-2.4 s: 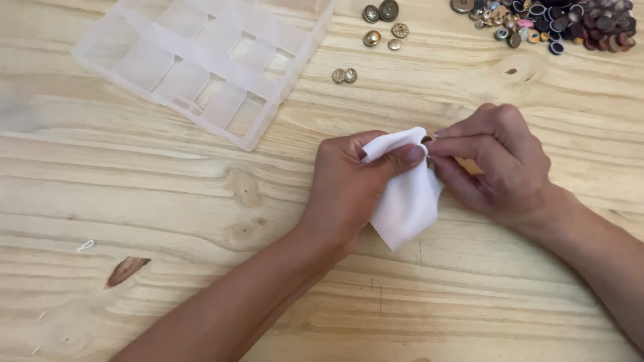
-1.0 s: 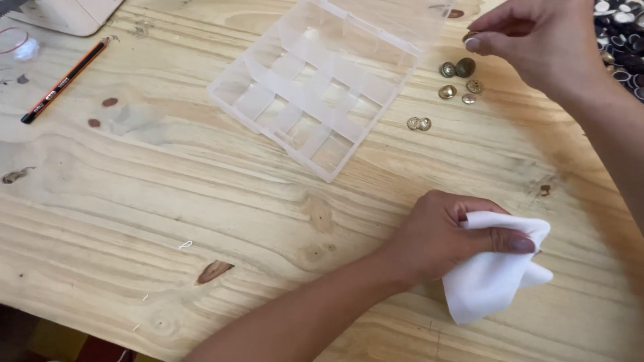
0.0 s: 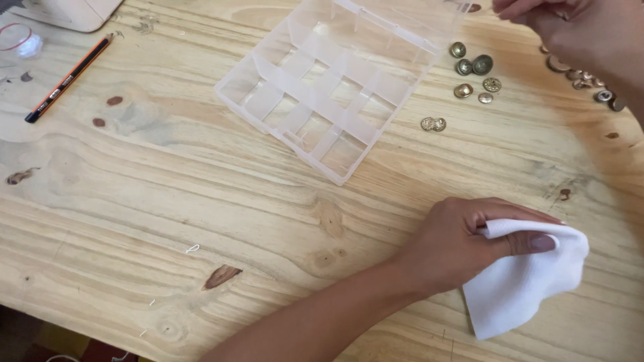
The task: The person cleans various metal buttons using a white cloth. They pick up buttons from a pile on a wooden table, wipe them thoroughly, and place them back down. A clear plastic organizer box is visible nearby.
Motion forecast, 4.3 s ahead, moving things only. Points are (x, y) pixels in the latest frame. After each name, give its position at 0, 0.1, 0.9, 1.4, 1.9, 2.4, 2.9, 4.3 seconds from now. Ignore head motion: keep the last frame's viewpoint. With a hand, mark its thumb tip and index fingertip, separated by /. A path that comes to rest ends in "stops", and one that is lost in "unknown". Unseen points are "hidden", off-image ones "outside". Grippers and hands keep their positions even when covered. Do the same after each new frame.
white cloth: (523, 277) (524, 275) (525, 254) (530, 253) (532, 254) (535, 256) stops
left hand: (552, 244)/(556, 228) (547, 238)/(552, 229) (504, 204)/(512, 219) (505, 203)/(511, 221) (508, 208)/(516, 225) (511, 210)/(521, 227) stops

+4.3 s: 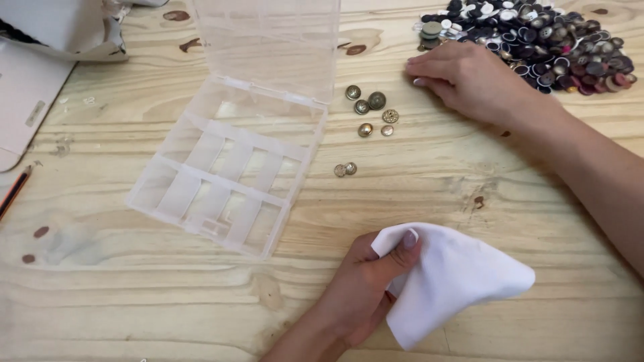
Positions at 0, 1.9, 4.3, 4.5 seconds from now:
white cloth: (449, 278) (423, 245) hidden (426, 246)
left hand: (417, 236)/(433, 250) (407, 236)/(389, 270) unknown
right hand: (416, 81)/(405, 70) (431, 97)/(419, 85) (454, 57)/(449, 51) (446, 64)/(438, 48)

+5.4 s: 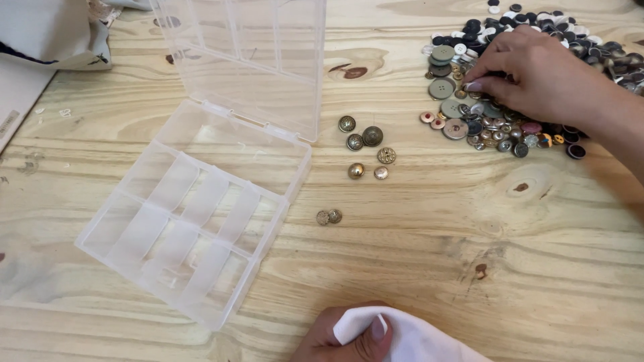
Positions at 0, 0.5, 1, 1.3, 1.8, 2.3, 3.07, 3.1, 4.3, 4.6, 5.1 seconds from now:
white cloth: (415, 338) (414, 340) (414, 342) (417, 340) (420, 341) (417, 341) (409, 353) (409, 352) (418, 358) (410, 354) (397, 352)
small gold button: hidden hidden hidden hidden (470, 95) (510, 153) (424, 315) (424, 312) (424, 287) (407, 307) (405, 336)
right hand: (476, 87)/(467, 80) (485, 85)/(473, 81) (470, 99)/(462, 93) (472, 89)/(458, 86) (476, 94)/(465, 86) (522, 156)/(519, 158) (435, 339)/(428, 323) (436, 339)/(428, 323) (432, 286)/(432, 276) (420, 312)/(413, 303) (414, 347)/(414, 332)

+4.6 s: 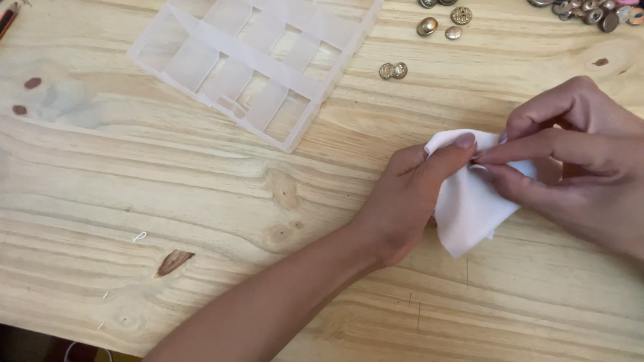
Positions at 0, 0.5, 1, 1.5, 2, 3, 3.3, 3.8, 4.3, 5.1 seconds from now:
small gold button: (474, 161) (473, 180) (470, 158) (491, 149) (501, 160) (498, 151) (496, 153) (494, 159) (493, 163) (489, 157)
left hand: (471, 139)/(487, 168) (468, 142)/(463, 169) (466, 136)/(473, 155) (486, 157)/(498, 142) (499, 169)/(484, 159) (495, 157)/(496, 159) (479, 154)/(477, 165) (468, 153)/(457, 175) (485, 155)/(487, 160) (485, 150)/(485, 161)
right hand: (486, 167)/(484, 153) (481, 190)/(486, 174) (482, 160)/(482, 150) (499, 159)/(504, 136) (511, 166)/(501, 150) (499, 154)/(508, 136) (499, 148)/(506, 138) (492, 159)/(497, 146) (497, 157)/(501, 149) (489, 160)/(496, 137)

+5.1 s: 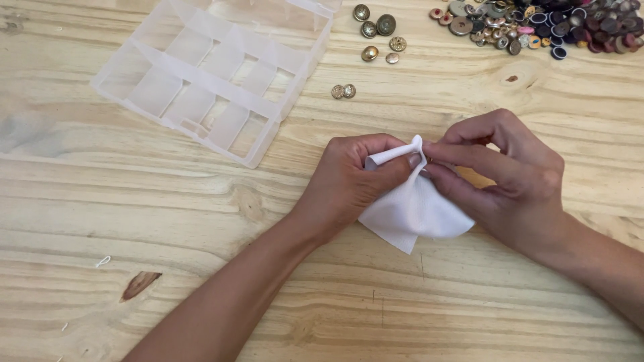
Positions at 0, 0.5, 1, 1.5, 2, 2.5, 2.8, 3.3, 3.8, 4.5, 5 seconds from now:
right hand: (427, 165)/(428, 145) (437, 178)/(429, 153) (420, 173)/(424, 144) (421, 174)/(424, 148) (424, 170)/(432, 154) (418, 168)/(430, 156) (426, 167)/(425, 147) (425, 168)/(426, 148) (423, 168)/(428, 151) (425, 172)/(428, 155) (425, 174)/(426, 146)

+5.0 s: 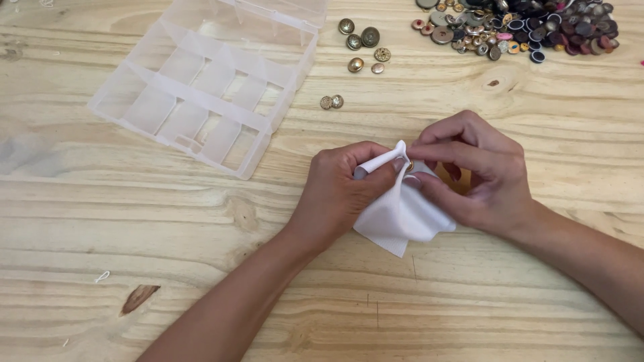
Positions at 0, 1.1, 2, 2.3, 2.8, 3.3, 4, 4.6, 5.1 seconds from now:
white cloth: (401, 205) (398, 192) (412, 197) stops
small gold button: (410, 167) hidden (406, 78) (384, 70) (389, 70) stops
left hand: (403, 163)/(404, 175) (398, 161)/(411, 152) (405, 176)/(416, 177) (407, 178)/(416, 178) (403, 174)/(405, 187) (405, 175)/(404, 187) (403, 174)/(408, 182) stops
right hand: (409, 176)/(408, 150) (429, 159)/(416, 162) (413, 72)/(411, 72) (386, 66)/(391, 68) (399, 67)/(395, 58) (406, 60)/(406, 36) (513, 7)/outside outside (509, 8)/(527, 6)

